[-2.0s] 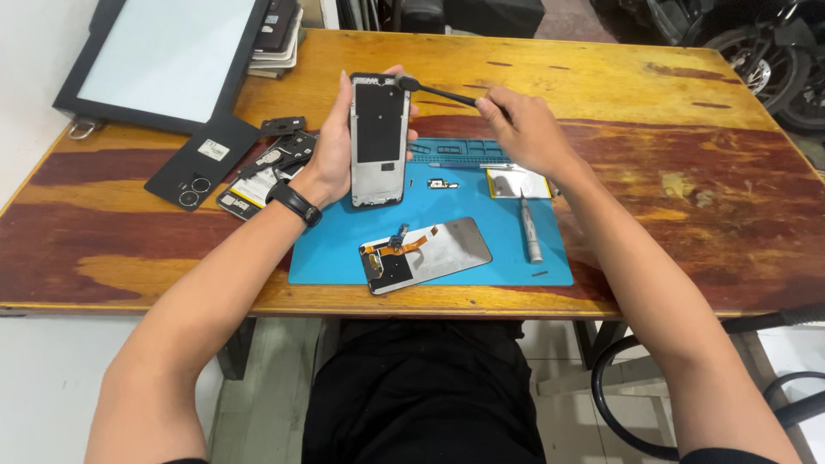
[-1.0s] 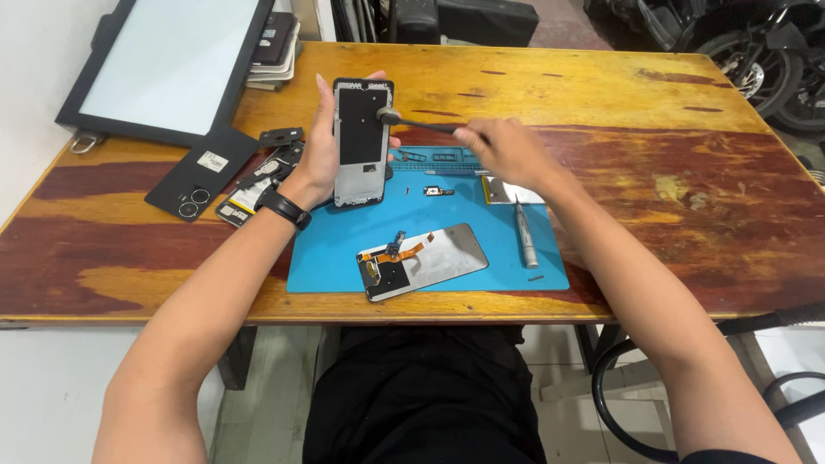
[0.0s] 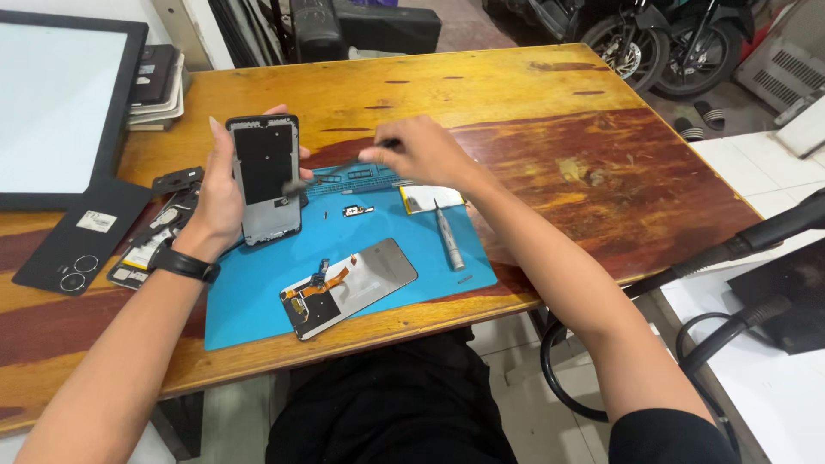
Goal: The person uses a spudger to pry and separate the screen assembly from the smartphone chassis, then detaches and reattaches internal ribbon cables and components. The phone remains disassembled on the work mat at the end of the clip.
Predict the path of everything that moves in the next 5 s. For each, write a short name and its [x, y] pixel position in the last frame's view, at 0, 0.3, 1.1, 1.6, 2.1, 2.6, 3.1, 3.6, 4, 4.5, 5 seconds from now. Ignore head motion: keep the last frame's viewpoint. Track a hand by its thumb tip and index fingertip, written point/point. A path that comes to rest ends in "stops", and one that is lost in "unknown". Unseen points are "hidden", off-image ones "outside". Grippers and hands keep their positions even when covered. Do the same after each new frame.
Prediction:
black cleaning brush: [338, 171] [333, 179] [337, 184] [356, 164] [336, 205] [328, 208] [314, 216] [330, 187] [350, 107] [320, 147] [319, 141]
left hand: [208, 122]/[283, 111] [193, 111]/[269, 102] [197, 114]/[276, 102] [201, 113]/[280, 103] [203, 114]/[278, 100] [204, 117]/[282, 101] [204, 115]/[282, 100] [206, 115]/[282, 101] [215, 117]/[288, 103] [244, 127]/[310, 113] [231, 123]/[298, 110]
right hand: [364, 159]/[384, 156] [358, 167]/[374, 164] [361, 183]/[375, 185] [369, 167]/[379, 165] [354, 198]/[371, 188] [351, 202]/[371, 193] [337, 210]/[363, 195] [355, 188]/[371, 181] [382, 118]/[388, 127] [345, 160]/[350, 158] [348, 157]/[358, 163]

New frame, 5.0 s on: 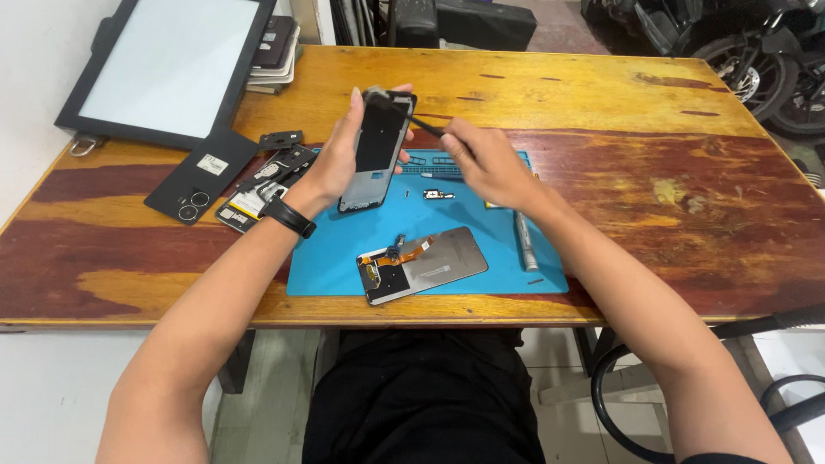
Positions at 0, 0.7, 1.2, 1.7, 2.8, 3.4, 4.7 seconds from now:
black cleaning brush: [419, 122] [416, 125] [417, 122] [413, 138] [417, 123] [430, 119] [412, 141]
left hand: [352, 94]/[407, 89] [349, 93]/[407, 90] [351, 93]/[411, 92] [354, 91]/[412, 94] [343, 90]/[412, 89] [357, 97]/[410, 87] [347, 97]/[390, 83]

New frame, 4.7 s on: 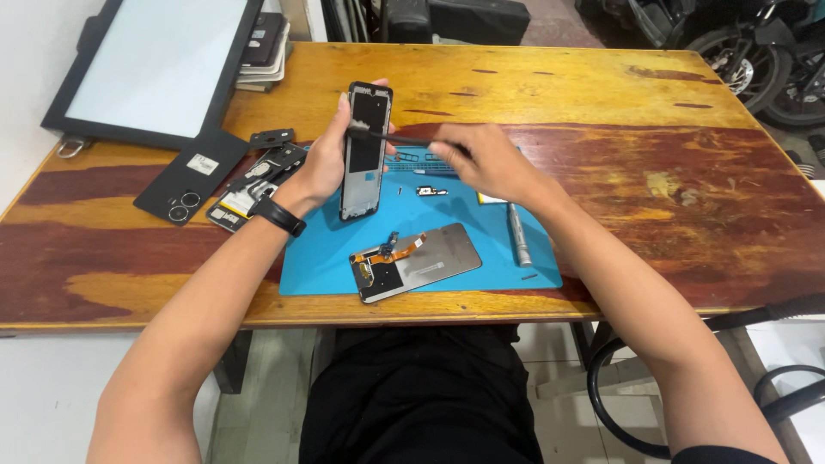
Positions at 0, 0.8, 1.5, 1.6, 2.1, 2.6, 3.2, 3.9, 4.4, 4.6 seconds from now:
smartphone chassis frame: [365, 150] [360, 149] [360, 150] [361, 150] [362, 152] [363, 151] [366, 150] [364, 152] [351, 182] [349, 182]
black cleaning brush: [405, 140] [392, 197] [396, 204] [390, 206] [391, 206] [400, 200] [388, 198] [398, 200] stops
left hand: [338, 98]/[381, 84] [334, 98]/[385, 106] [333, 96]/[388, 117] [334, 94]/[388, 119] [335, 97]/[389, 117] [340, 97]/[392, 121] [342, 96]/[395, 122] [343, 94]/[394, 121] [367, 121]/[391, 165] [365, 122]/[389, 165]
right hand: [431, 155]/[440, 157] [417, 198]/[422, 194] [421, 203]/[428, 203] [416, 207]/[423, 206] [418, 207]/[426, 204] [421, 202]/[430, 187] [417, 202]/[421, 192] [423, 196]/[427, 187] stops

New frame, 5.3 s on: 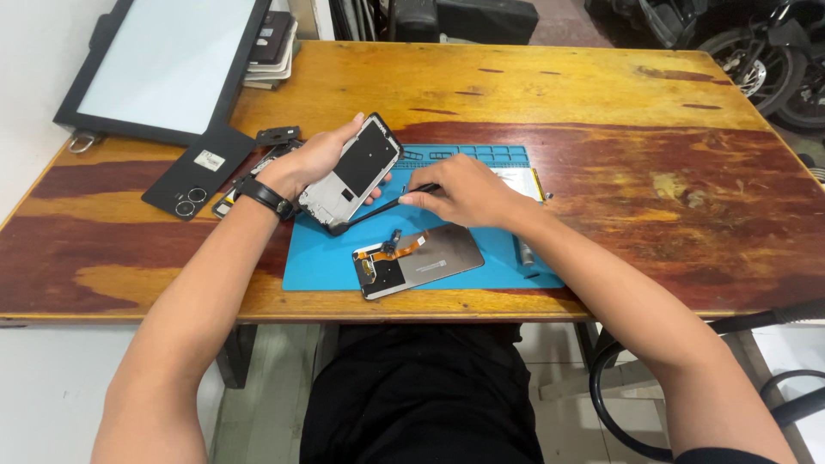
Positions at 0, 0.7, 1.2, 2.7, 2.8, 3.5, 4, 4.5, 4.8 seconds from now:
smartphone chassis frame: [351, 174] [353, 177] [352, 177] [353, 177] [350, 179] [355, 197] stops
black cleaning brush: [383, 208] [378, 217] [385, 216] [426, 172] [411, 181] [404, 201] [439, 183] [448, 177] [413, 199]
left hand: [358, 115]/[387, 157] [363, 119]/[390, 160] [363, 120]/[390, 160] [365, 125]/[383, 158] [368, 123]/[389, 157] [386, 147]/[396, 171] [387, 157]/[391, 175] [387, 158]/[391, 194] [389, 156]/[393, 189]
right hand: [406, 205]/[415, 200] [405, 212]/[416, 213] [409, 213]/[420, 211] [441, 172]/[452, 165] [431, 182]/[442, 174] [426, 199]/[436, 184] [455, 180]/[469, 164] [462, 178]/[478, 158] [435, 199]/[453, 181]

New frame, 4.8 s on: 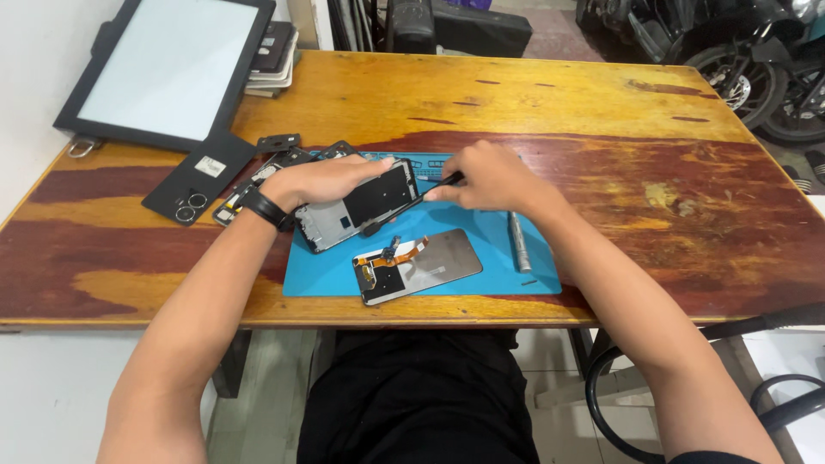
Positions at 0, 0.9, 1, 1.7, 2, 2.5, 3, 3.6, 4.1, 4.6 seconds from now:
smartphone chassis frame: [357, 205] [356, 205] [356, 205] [358, 207] [357, 205] [359, 208] [358, 209] [358, 207] [376, 170] [367, 153]
black cleaning brush: [411, 204] [450, 155] [454, 162] [446, 148] [443, 148] [419, 164] [426, 157] [432, 147] [428, 139] [408, 154]
left hand: [387, 161]/[391, 193] [388, 161]/[391, 186] [388, 161]/[387, 185] [389, 163]/[396, 193] [385, 153]/[396, 180] [375, 138]/[399, 181] [371, 133]/[401, 172] [366, 131]/[409, 169] [352, 110]/[409, 104] [348, 101]/[390, 87]
right hand: [433, 203]/[450, 185] [472, 153]/[488, 140] [473, 159]/[486, 143] [465, 147]/[488, 141] [462, 147]/[484, 140] [441, 165]/[461, 158] [447, 155]/[468, 146] [449, 147]/[467, 134] [443, 141]/[461, 134] [432, 157]/[450, 159]

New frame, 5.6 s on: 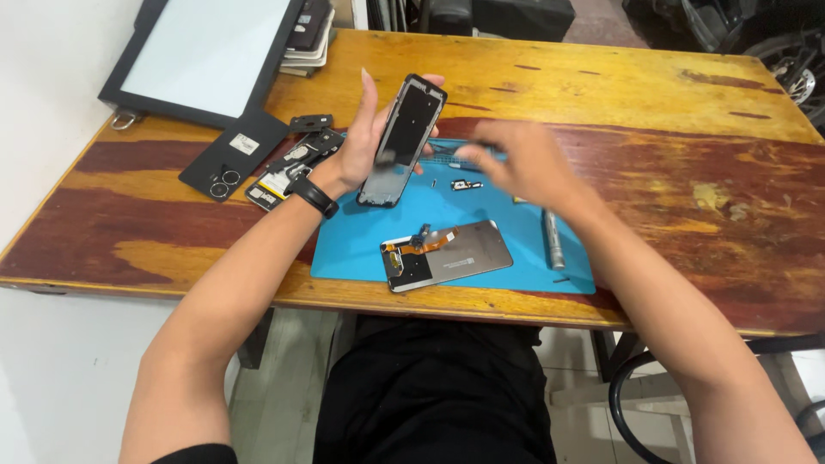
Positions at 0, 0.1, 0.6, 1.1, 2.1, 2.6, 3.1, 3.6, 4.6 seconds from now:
smartphone chassis frame: [402, 140] [399, 142] [398, 142] [393, 142] [395, 145] [386, 171] [387, 180] [386, 177] [389, 150]
black cleaning brush: [440, 153] [456, 120] [434, 157] [406, 192] [425, 195] [423, 199] [448, 182] [466, 158] [486, 163]
left hand: [357, 78]/[437, 83] [359, 83]/[436, 83] [367, 78]/[438, 83] [363, 75]/[432, 82] [375, 78]/[436, 86] [384, 90]/[435, 140] [396, 99]/[446, 144] [393, 103]/[436, 142] [413, 116]/[407, 106]
right hand: [460, 153]/[474, 147] [479, 133]/[492, 131] [453, 161]/[470, 155] [435, 196]/[445, 186] [445, 199]/[461, 188] [443, 203]/[455, 190] [466, 183]/[481, 168] [484, 160]/[511, 137] [429, 243]/[439, 227]

